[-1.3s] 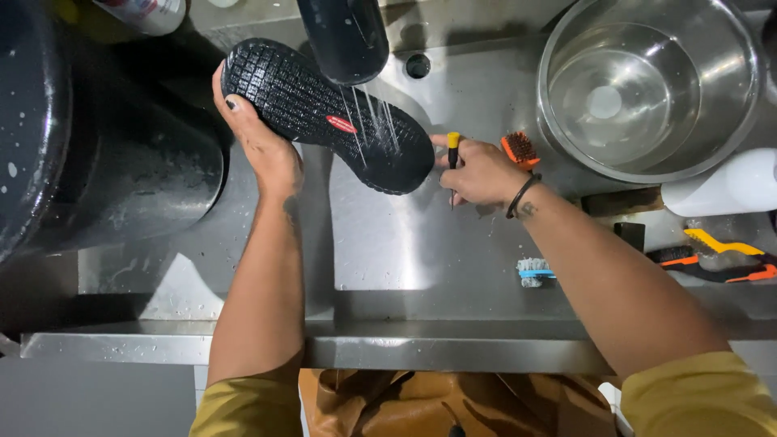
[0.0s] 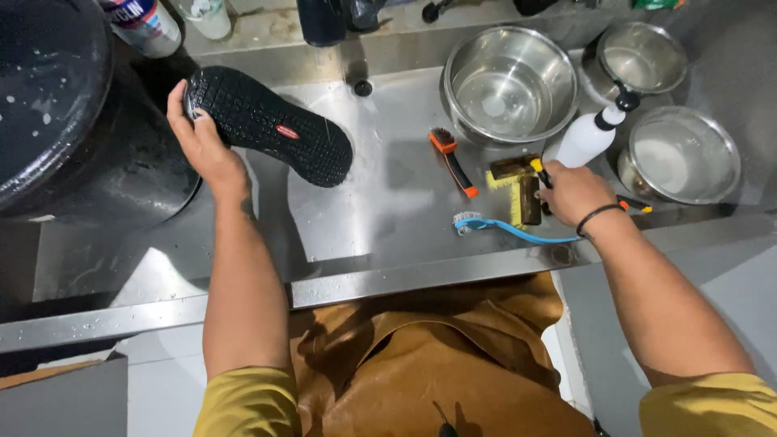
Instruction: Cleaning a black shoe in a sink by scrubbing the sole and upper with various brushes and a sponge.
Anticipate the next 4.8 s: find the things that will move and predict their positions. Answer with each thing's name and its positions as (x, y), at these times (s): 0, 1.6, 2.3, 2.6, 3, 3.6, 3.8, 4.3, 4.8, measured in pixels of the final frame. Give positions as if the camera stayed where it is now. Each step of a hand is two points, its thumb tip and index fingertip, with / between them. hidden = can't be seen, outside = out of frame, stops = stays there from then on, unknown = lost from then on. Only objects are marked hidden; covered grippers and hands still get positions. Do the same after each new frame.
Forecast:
black shoe: (270, 126) (258, 135) (279, 146) (298, 143) (310, 158) (326, 149) (324, 156) stops
small yellow-capped screwdriver: (543, 176) (549, 218) (549, 218) (549, 218) (549, 218) (549, 218) (549, 218) (549, 218) hidden
black faucet spray head: (322, 21) hidden outside outside outside outside outside outside outside
white pump bottle: (586, 137) (586, 137) (586, 137) (586, 137) (586, 137) (586, 137) (586, 137) (576, 147) (533, 142)
left hand: (197, 114)/(182, 84) (191, 114)/(190, 100) (251, 153)/(221, 110) (273, 172)/(235, 124) (281, 193)/(246, 150) (304, 199)/(279, 158) (294, 201)/(274, 161) (294, 196)/(276, 166) (286, 145)/(283, 131)

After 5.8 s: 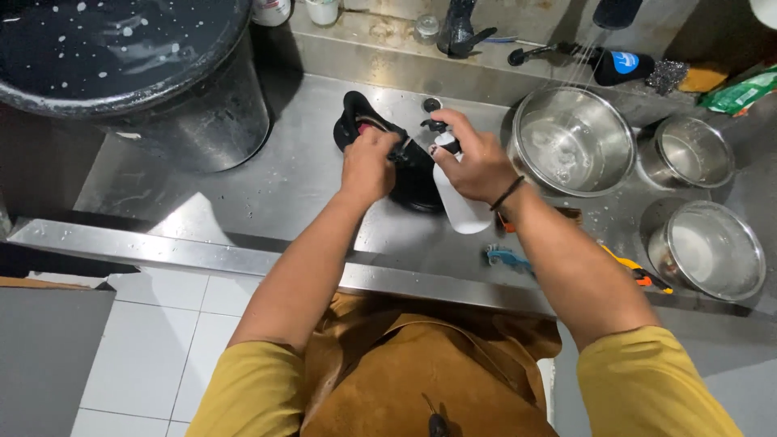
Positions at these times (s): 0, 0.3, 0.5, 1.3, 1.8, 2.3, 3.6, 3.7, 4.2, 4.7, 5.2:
black shoe: (398, 164) (403, 163) (411, 164) (447, 132) (416, 159) (428, 162) (374, 155) stops
white pump bottle: (460, 188) (490, 218) (508, 228) (530, 226) (493, 191) (521, 184) (636, 207) stops
orange and black brush: (505, 222) (505, 222) (505, 222) (505, 222) (505, 222) (505, 222) (505, 222) (514, 191) (531, 240) stops
left hand: (387, 160)/(395, 141) (389, 109)/(349, 99) (390, 122)/(366, 107) (408, 146)/(419, 153) (426, 211)/(422, 214) (427, 198)/(420, 203) (338, 137)/(342, 122) (341, 140)/(347, 123) (349, 142)/(346, 143) (351, 154)/(347, 160) (343, 159)/(348, 158)
right hand: (435, 152)/(434, 117) (464, 182)/(461, 152) (473, 189)/(478, 148) (492, 153)/(501, 101) (447, 130)/(446, 89) (492, 133)/(500, 82) (550, 196)/(541, 188) (515, 205)/(512, 201) (576, 256)/(560, 238) (578, 277)/(564, 230) (599, 60)/(620, 45)

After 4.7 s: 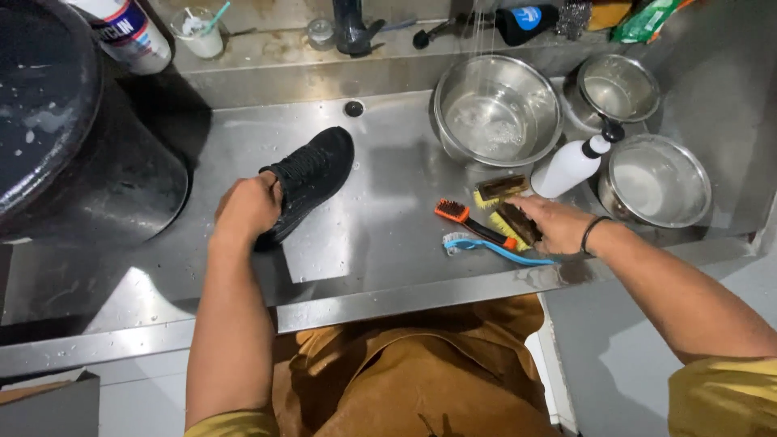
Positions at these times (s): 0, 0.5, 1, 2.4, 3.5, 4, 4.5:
black shoe: (301, 186) (299, 182) (296, 180) (302, 180) (314, 171) (305, 179) (310, 174)
wooden brush with yellow bristles: (515, 225) (512, 222) (512, 222) (460, 211) (350, 131) (322, 155) (359, 139)
left hand: (276, 185)/(276, 191) (266, 194)/(274, 190) (262, 195)/(267, 185) (273, 191)/(278, 188) (308, 181)/(306, 187) (303, 191)/(310, 190) (296, 204)/(307, 188)
right hand: (534, 245)/(511, 201) (491, 30)/(506, 10) outside (462, 221)/(451, 195) (341, 147)/(344, 131) (329, 154)/(320, 138) (360, 159)/(362, 141)

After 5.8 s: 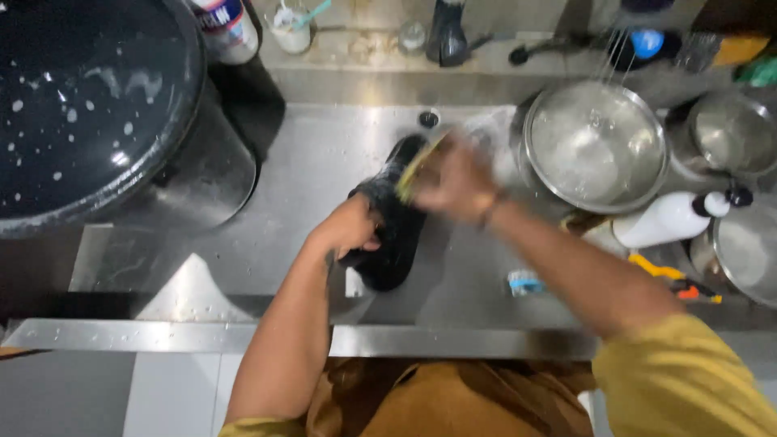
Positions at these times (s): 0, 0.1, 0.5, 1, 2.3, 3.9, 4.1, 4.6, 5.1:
black shoe: (391, 216) (389, 210) (391, 195) (391, 193) (392, 194) (373, 174) (373, 193) (392, 224) (384, 216)
wooden brush with yellow bristles: (420, 168) (409, 186) (447, 101) (397, 218) (416, 140) (455, 218) (601, 141) (434, 211) (443, 183)
left hand: (388, 214)/(380, 221) (377, 211)/(371, 218) (368, 201)/(366, 201) (363, 196)/(357, 193) (369, 185)/(367, 182) (357, 224)/(352, 224) (397, 238)/(404, 250) (397, 226)/(381, 182) (383, 232)/(352, 202)
right hand: (422, 183)/(425, 164) (407, 208)/(403, 182) (428, 126)/(431, 108) (395, 208)/(391, 170) (400, 181)/(405, 142) (464, 198)/(464, 188) (571, 161)/(590, 141) (433, 208)/(442, 194) (437, 200)/(445, 183)

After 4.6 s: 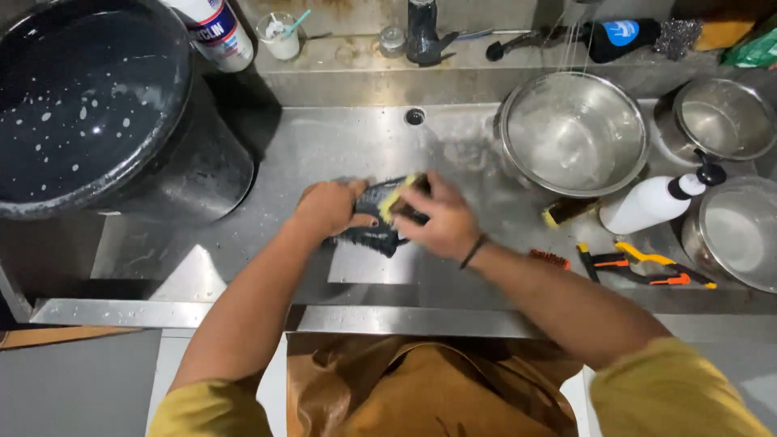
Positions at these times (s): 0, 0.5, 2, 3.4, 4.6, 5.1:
black shoe: (374, 216) (366, 208) (383, 184) (386, 177) (333, 216) (339, 208)
wooden brush with yellow bristles: (407, 199) (423, 176) (453, 155) (396, 151) (366, 191) (540, 143)
left hand: (377, 217)/(364, 177) (363, 222)/(337, 197) (377, 176)/(372, 138) (384, 205)/(360, 123) (338, 241)/(298, 177) (326, 251)/(296, 180)
right hand: (405, 196)/(414, 183) (417, 192)/(426, 177) (433, 160)/(445, 141) (399, 169)/(403, 142) (370, 189)/(372, 169) (524, 141)/(538, 139)

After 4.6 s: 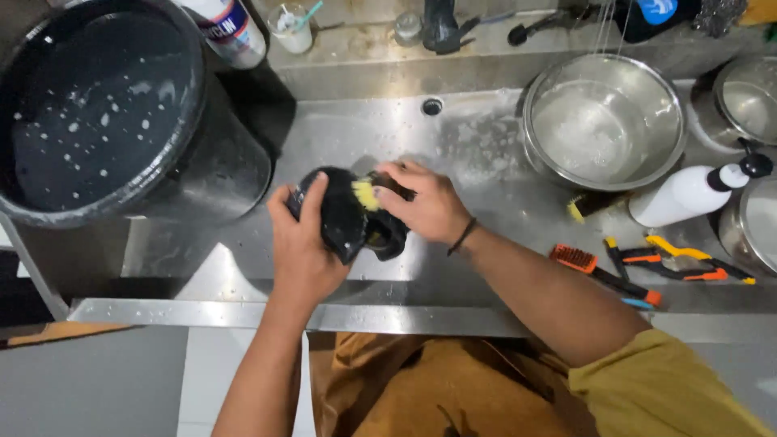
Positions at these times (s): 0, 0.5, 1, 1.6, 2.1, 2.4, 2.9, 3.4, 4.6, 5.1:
black shoe: (350, 216) (355, 208) (368, 218) (362, 217) (360, 214) (365, 223) (360, 220) (355, 200) (362, 195) (383, 164)
wooden brush with yellow bristles: (382, 189) (563, 133) (428, 170) (432, 161) (442, 165) (442, 169) (384, 207) (575, 116) (430, 181) (527, 115)
left hand: (356, 241)/(313, 179) (344, 251)/(312, 182) (361, 270)/(345, 196) (358, 276)/(339, 215) (358, 274)/(331, 218) (363, 274)/(339, 218) (365, 270)/(341, 212) (323, 232)/(302, 206) (328, 208)/(307, 199) (405, 121)/(353, 125)
right hand: (387, 187)/(388, 166) (547, 131)/(561, 128) (419, 185)/(430, 167) (418, 181)/(429, 165) (418, 190)/(427, 176) (419, 176)/(428, 171) (387, 203)/(394, 185) (553, 125)/(567, 117) (421, 195)/(420, 179) (517, 135)/(525, 111)

